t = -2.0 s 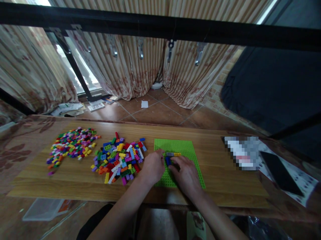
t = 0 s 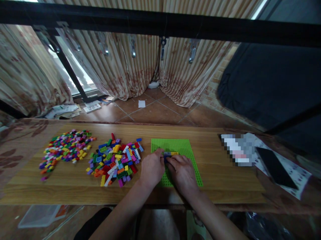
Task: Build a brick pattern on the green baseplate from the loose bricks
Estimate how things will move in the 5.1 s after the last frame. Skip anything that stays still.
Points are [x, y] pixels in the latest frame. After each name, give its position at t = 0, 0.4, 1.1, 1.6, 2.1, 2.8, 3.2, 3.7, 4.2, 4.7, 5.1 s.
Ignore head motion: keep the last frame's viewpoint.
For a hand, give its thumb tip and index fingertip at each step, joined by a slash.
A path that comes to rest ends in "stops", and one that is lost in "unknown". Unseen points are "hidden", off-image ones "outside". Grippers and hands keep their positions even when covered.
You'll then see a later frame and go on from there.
left hand: [162, 158]/[164, 152] [162, 157]/[162, 151] [162, 157]/[162, 155] [161, 157]/[162, 154] [165, 159]/[164, 151] [166, 162]/[166, 156] [167, 162]/[165, 156] [157, 144]/[161, 143] [167, 154]/[171, 155] stops
right hand: [167, 163]/[165, 162] [167, 163]/[165, 162] [170, 167]/[165, 160] [175, 165]/[167, 156] [189, 155]/[182, 149] [184, 159]/[176, 153] [179, 157]/[174, 153] [154, 164]/[149, 160] unknown

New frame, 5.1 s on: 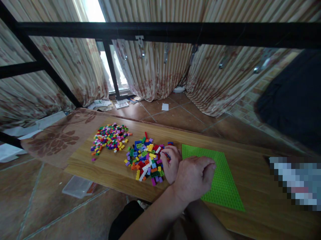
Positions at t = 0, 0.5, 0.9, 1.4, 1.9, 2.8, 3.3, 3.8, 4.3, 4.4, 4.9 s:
long light blue brick: hidden hidden [216, 172] [214, 170] [205, 168] [204, 166] [204, 166] [201, 166] stops
left hand: [215, 167]/[219, 169] [212, 162]/[218, 158] [212, 165]/[216, 168] [205, 160]/[208, 161] [196, 162]/[196, 158] [200, 163]/[199, 161] [201, 163]/[199, 161] [201, 163]/[198, 161] [199, 163]/[198, 161] [200, 163]/[198, 161] [195, 156]/[196, 155]
right hand: [163, 153]/[161, 153] [196, 159]/[191, 158] [214, 173]/[210, 161] [224, 174]/[218, 171] [215, 171]/[210, 168] [215, 169]/[210, 168] [220, 167]/[214, 166] [213, 164]/[215, 162] [211, 165]/[212, 161] [211, 165]/[212, 161] [222, 165]/[217, 159]

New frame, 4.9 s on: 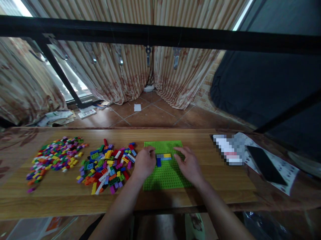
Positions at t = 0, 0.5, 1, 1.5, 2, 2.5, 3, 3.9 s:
left hand: [153, 152]/[156, 151] [155, 156]/[159, 154] [156, 157]/[158, 153] [160, 152]/[162, 160] [163, 152]/[164, 162] [164, 151]/[165, 162] [159, 151]/[159, 162] [156, 153]/[156, 164]
right hand: [176, 154]/[173, 149] [167, 160]/[161, 154] [166, 160]/[161, 156] [166, 160]/[161, 156] [165, 161]/[161, 157] [152, 174]/[148, 170] [120, 189]/[114, 188] [117, 187]/[117, 180]

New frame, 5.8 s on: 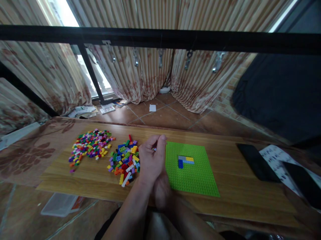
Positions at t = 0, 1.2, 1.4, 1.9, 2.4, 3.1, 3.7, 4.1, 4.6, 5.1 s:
dark green brick: hidden [192, 170] [189, 168] [188, 170] [186, 170] [183, 169] [182, 170] [184, 169] [183, 170] [182, 171]
left hand: [165, 137]/[167, 146] [173, 161]/[177, 160] [173, 165]/[177, 159] [174, 167]/[177, 161] [175, 167]/[177, 160] [179, 166]/[177, 159] [177, 166]/[176, 160] [178, 166]/[176, 160] [177, 166]/[177, 162] [178, 167]/[177, 164]
right hand: [146, 171]/[140, 166] [195, 171]/[191, 167] [191, 171]/[188, 168] [189, 174]/[187, 169] [187, 173]/[184, 171] [187, 172]/[184, 171] [186, 172]/[182, 173] [191, 168]/[187, 166] [186, 169]/[185, 171] [186, 170]/[184, 172]

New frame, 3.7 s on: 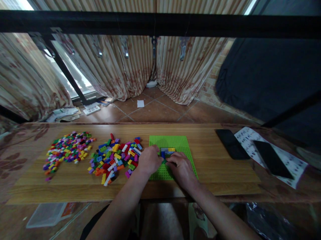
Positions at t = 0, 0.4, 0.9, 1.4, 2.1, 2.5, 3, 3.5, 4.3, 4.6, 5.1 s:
left hand: [160, 159]/[159, 153] [160, 158]/[160, 153] [160, 159]/[160, 155] [161, 159]/[160, 157] [164, 161]/[162, 150] [165, 162]/[162, 152] [167, 147]/[170, 141] [164, 150]/[170, 144] [134, 136]/[137, 133] stops
right hand: [168, 163]/[165, 164] [172, 159]/[168, 157] [169, 160]/[167, 162] [168, 161]/[167, 163] [184, 148]/[182, 150] [180, 151]/[179, 151] [163, 159]/[163, 157] [133, 173]/[132, 169] unknown

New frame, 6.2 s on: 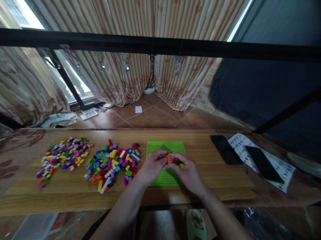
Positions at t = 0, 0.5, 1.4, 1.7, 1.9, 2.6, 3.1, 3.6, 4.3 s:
left hand: [169, 159]/[171, 157] [156, 160]/[158, 157] [160, 163]/[159, 158] [160, 163]/[159, 158] [160, 163]/[159, 158] [159, 163]/[159, 158] [159, 161]/[159, 159] [159, 161]/[158, 157] [161, 162]/[157, 156]
right hand: [170, 163]/[167, 158] [167, 163]/[163, 159] [166, 162]/[162, 160] [166, 162]/[162, 160] [167, 163]/[162, 161] [166, 163]/[163, 166] [166, 163]/[163, 166] [168, 163]/[163, 162] [172, 166]/[163, 163]

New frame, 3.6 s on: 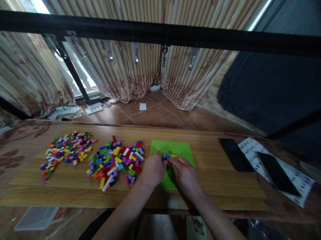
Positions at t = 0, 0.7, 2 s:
left hand: [164, 161]/[163, 157] [165, 162]/[162, 155] [182, 176]/[170, 154]
right hand: [173, 165]/[168, 163] [177, 168]/[168, 164] [192, 158]/[184, 155]

